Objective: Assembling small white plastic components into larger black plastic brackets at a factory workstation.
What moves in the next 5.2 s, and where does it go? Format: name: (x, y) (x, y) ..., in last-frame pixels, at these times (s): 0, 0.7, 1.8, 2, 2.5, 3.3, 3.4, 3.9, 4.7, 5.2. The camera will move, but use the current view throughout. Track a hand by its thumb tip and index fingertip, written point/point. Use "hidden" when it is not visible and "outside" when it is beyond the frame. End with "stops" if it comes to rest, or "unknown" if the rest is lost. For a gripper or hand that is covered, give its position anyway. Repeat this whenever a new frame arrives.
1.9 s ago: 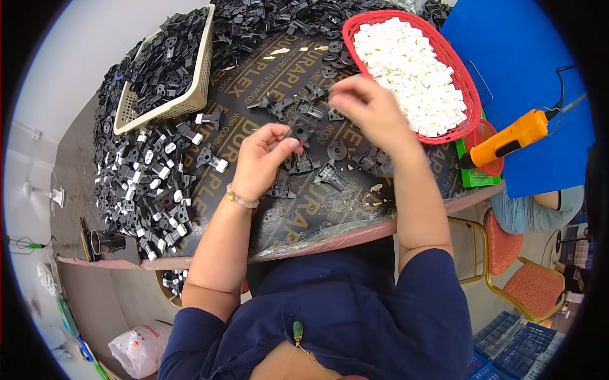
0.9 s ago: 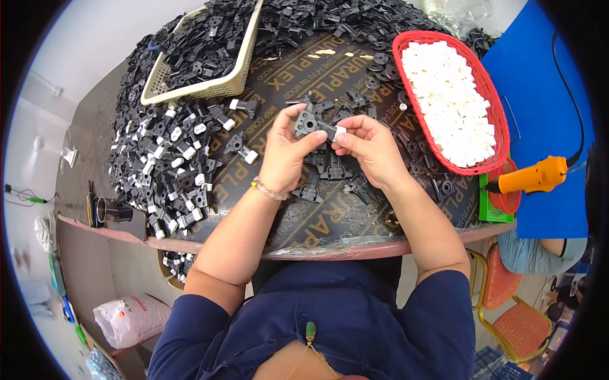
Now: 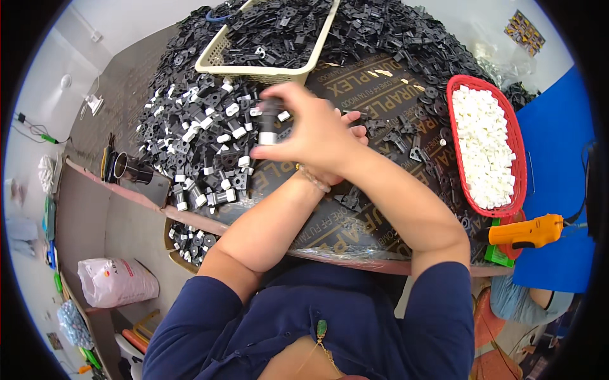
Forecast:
black plastic bracket half: hidden hidden (376, 143) (371, 133) (376, 141) (385, 146) (380, 133) (367, 136) (366, 136) (373, 136)
black plastic bracket half: hidden (415, 144) (401, 140) (389, 141) (385, 144) (388, 146) (382, 132) (367, 134) (367, 135) (374, 134)
small white plastic cap: hidden hidden hidden hidden hidden hidden hidden hidden (467, 138) (394, 142)
left hand: (329, 111)/(351, 109) (347, 126)/(352, 110) (377, 151)/(382, 131) (369, 141)/(371, 121) (374, 146)/(378, 127) (375, 157)/(378, 148) (372, 152)/(374, 144) (375, 150)/(372, 119) (367, 139)/(363, 119) (370, 138)/(365, 117)
right hand: (262, 149)/(265, 94) (420, 154)/(425, 144) (395, 150)/(406, 128) (393, 153)/(403, 126) (387, 159)/(391, 130) (421, 141)/(420, 136) (465, 135)/(466, 130) (485, 150)/(484, 139) (462, 145)/(468, 152) (393, 145)/(387, 136)

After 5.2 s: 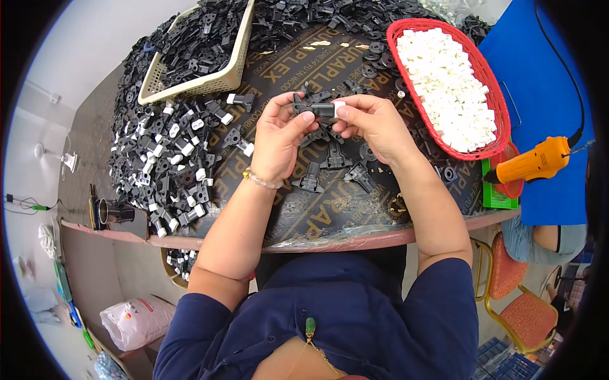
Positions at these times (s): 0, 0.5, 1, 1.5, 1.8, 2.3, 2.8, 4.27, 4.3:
black plastic bracket half: (313, 111) (324, 112) (162, 153) hidden hidden hidden hidden hidden hidden
black plastic bracket half: (315, 108) (326, 111) (163, 151) hidden hidden hidden hidden hidden hidden
small white plastic cap: (339, 110) (347, 128) (166, 167) hidden hidden hidden hidden hidden hidden
black plastic bracket half: hidden hidden hidden (318, 99) (315, 103) (291, 94) (298, 102) (314, 109) (313, 109)
black plastic bracket half: hidden hidden hidden hidden hidden hidden (348, 97) (322, 108) (322, 108)
left hand: (309, 114)/(301, 94) (315, 118)/(308, 88) (264, 93)/(284, 90) (278, 101)/(273, 87) (311, 121)/(311, 88) (298, 107)/(291, 83) (291, 104)/(297, 89) (306, 113)/(311, 102) (306, 113)/(311, 103)
right hand: (338, 113)/(331, 105) (336, 132)/(321, 103) (169, 179)/(152, 121) (320, 113)/(319, 86) (320, 104)/(322, 89) (378, 102)/(380, 90) (353, 116)/(356, 95) (326, 117)/(322, 85) (327, 117)/(322, 85)

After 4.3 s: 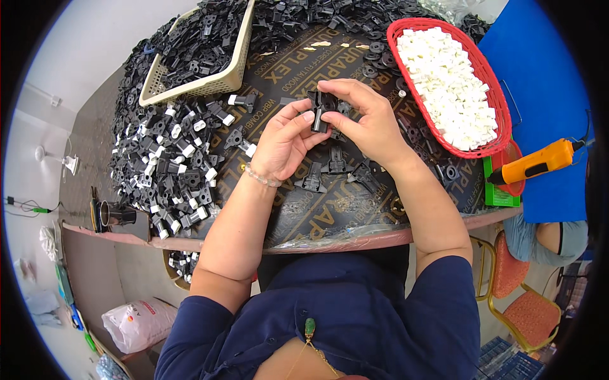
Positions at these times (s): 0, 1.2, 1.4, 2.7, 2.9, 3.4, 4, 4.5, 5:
black plastic bracket half: (315, 109) (323, 109) (306, 102) (308, 105) (292, 99) hidden hidden hidden hidden
black plastic bracket half: (324, 107) (326, 107) (308, 100) (311, 103) (295, 97) hidden hidden hidden hidden
small white plastic cap: hidden hidden hidden (323, 125) (295, 121) hidden hidden hidden hidden
left hand: (308, 113)/(312, 103) (313, 119)/(312, 108) (313, 119)/(306, 98) (307, 108)/(312, 96) (272, 95)/(301, 90) (246, 98)/(264, 95) (291, 121)/(304, 104) (299, 111)/(294, 91) (292, 103)/(299, 91)
right hand: (329, 117)/(323, 85) (430, 91)/(439, 93) (443, 109)/(452, 108) (317, 129)/(311, 95) (288, 135)/(285, 84) (179, 130)/(177, 105) (355, 128)/(357, 108) (399, 101)/(400, 95) (444, 105)/(443, 99)

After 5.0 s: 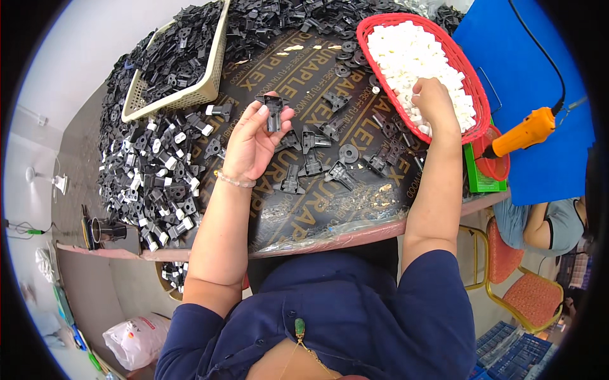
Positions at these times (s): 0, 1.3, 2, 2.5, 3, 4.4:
black plastic bracket half: (273, 111) (279, 114) (284, 117) (297, 113) (294, 108) (291, 112)
black plastic bracket half: hidden (284, 105) (290, 115) (301, 111) (297, 107) (294, 110)
left hand: (266, 108)/(272, 96) (275, 113)/(282, 102) (278, 117)/(283, 101) (295, 126)/(298, 114) (291, 122)/(291, 112) (287, 119)/(281, 92)
right hand: (420, 98)/(418, 91) (299, 134)/(290, 123) (301, 136)/(287, 96) (304, 116)/(306, 95) (382, 79)/(387, 74) (292, 136)/(287, 92)

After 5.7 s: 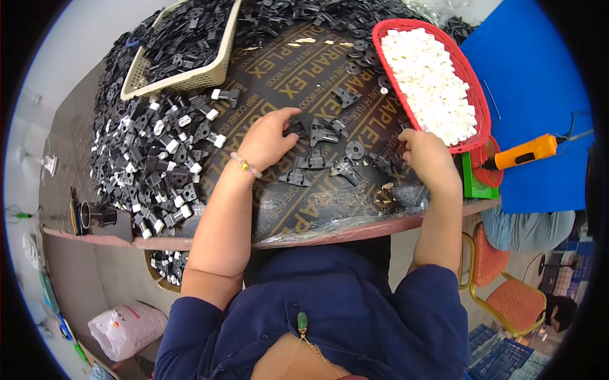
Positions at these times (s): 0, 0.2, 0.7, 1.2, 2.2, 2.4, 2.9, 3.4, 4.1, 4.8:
black plastic bracket half: (296, 129) (288, 102) (288, 96) (306, 105) (320, 115) (305, 103) (288, 99) (293, 102) (297, 93) hidden
black plastic bracket half: hidden hidden (306, 105) (314, 105) (321, 114) (307, 100) (289, 97) (294, 101) (301, 92) hidden
small white plastic cap: hidden hidden hidden hidden hidden hidden (405, 76) (320, 111) (302, 115) (255, 142)
left hand: (295, 137)/(299, 114) (296, 112)/(291, 99) (291, 101)/(294, 83) (299, 107)/(306, 95) (319, 131)/(317, 122) (310, 120)/(306, 111) (292, 109)/(282, 88) (298, 111)/(288, 86) (280, 100)/(295, 78) (275, 98)/(279, 86)
right hand: (411, 151)/(404, 136) (397, 158)/(392, 141) (304, 117)/(307, 88) (320, 129)/(318, 88) (331, 112)/(332, 111) (414, 82)/(417, 80) (407, 87)/(404, 71) (320, 111)/(320, 105) (286, 129)/(293, 75) (269, 90)/(267, 76)

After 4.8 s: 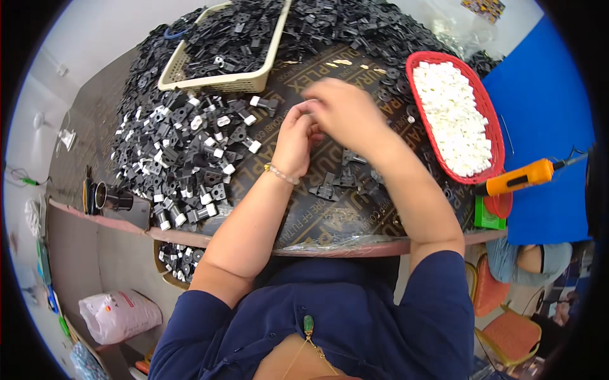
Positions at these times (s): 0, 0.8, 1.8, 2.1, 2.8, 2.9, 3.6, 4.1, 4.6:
small white plastic cap: (292, 152) (239, 176) stops
black plastic bracket half: (325, 188) (327, 160) (346, 137) (342, 125) (347, 142) (348, 140) (356, 135) (353, 127) (330, 120)
black plastic bracket half: hidden hidden (365, 136) (360, 139) (357, 140) (356, 139) (358, 134) (354, 126) (330, 119)
left hand: (313, 114)/(317, 103) (332, 170)/(340, 128) (347, 157)/(347, 122) (339, 130)/(335, 106) (342, 134)/(351, 120) (344, 135)/(353, 121) (348, 147)/(350, 135) (344, 138)/(344, 130) (334, 131)/(324, 108)
right hand: (311, 106)/(310, 92) (392, 141)/(384, 127) (365, 147)/(363, 126) (358, 151)/(356, 130) (358, 147)/(363, 124) (358, 147)/(364, 124) (365, 139)/(366, 126) (450, 122)/(448, 118) (420, 118)/(415, 108)

